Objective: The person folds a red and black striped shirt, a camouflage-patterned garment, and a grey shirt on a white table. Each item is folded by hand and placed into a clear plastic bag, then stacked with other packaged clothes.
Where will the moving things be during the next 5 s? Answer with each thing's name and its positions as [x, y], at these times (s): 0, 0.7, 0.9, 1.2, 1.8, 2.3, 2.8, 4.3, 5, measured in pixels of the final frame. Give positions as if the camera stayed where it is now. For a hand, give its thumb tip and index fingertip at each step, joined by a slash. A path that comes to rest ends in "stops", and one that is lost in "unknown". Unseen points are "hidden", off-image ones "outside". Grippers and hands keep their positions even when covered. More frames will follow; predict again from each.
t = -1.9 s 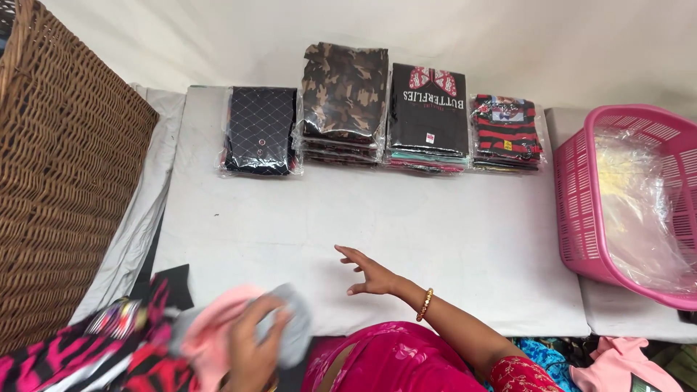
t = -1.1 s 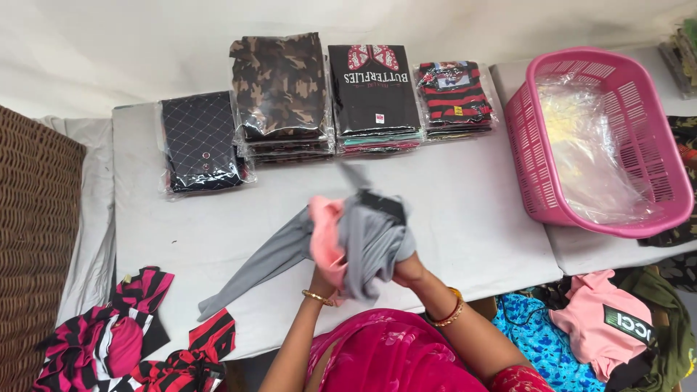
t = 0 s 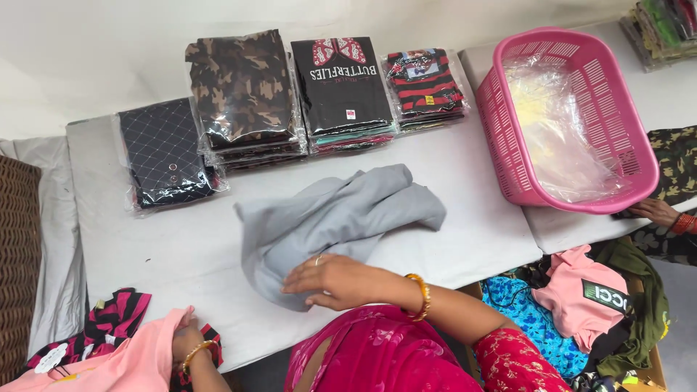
grey long-sleeved shirt: [332, 223] [314, 228] [315, 225] [308, 234] [333, 240] [405, 210] [494, 160] [339, 211] [338, 197]
left hand: [196, 310]/[175, 327] [209, 310]/[213, 297] [280, 248]/[289, 227] [324, 238]/[341, 237] [331, 229]/[343, 213] [369, 203]/[349, 192] [429, 254]/[418, 232] [332, 271]/[331, 272] [269, 231]/[265, 226]
right hand: [310, 302]/[286, 286] [400, 202]/[412, 191] [353, 236]/[352, 226] [365, 253]/[360, 247] [434, 217]/[427, 213] [520, 152]/[516, 146] [588, 42]/[597, 43] [431, 253]/[425, 239] [421, 212]/[431, 193]

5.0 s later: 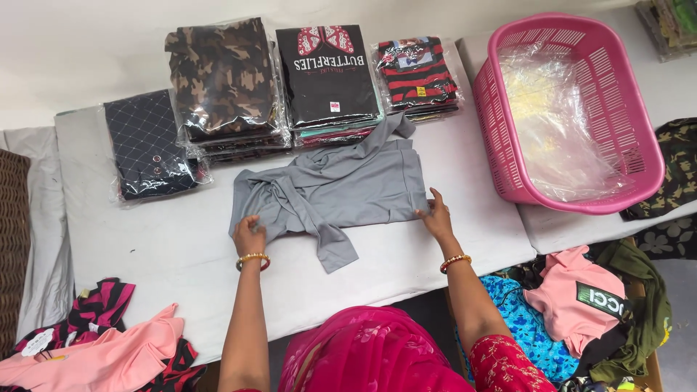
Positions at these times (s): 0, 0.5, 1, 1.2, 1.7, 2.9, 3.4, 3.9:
grey long-sleeved shirt: [332, 191] [336, 196] [331, 198] [334, 194] [337, 201] [339, 213] [333, 213] [342, 209]
left hand: [262, 222]/[258, 217] [272, 247]/[252, 232] [260, 240]/[245, 233] [259, 241]/[249, 232] [247, 256]/[245, 251] [267, 266]/[260, 250] [267, 240]/[264, 242] [263, 252]/[262, 246]
right hand: [417, 209]/[428, 190] [344, 272]/[338, 253] [408, 199]/[413, 178] [416, 217]/[420, 200] [432, 208]/[433, 204] [432, 208]/[430, 200] [380, 170]/[375, 151] [424, 156]/[419, 151]

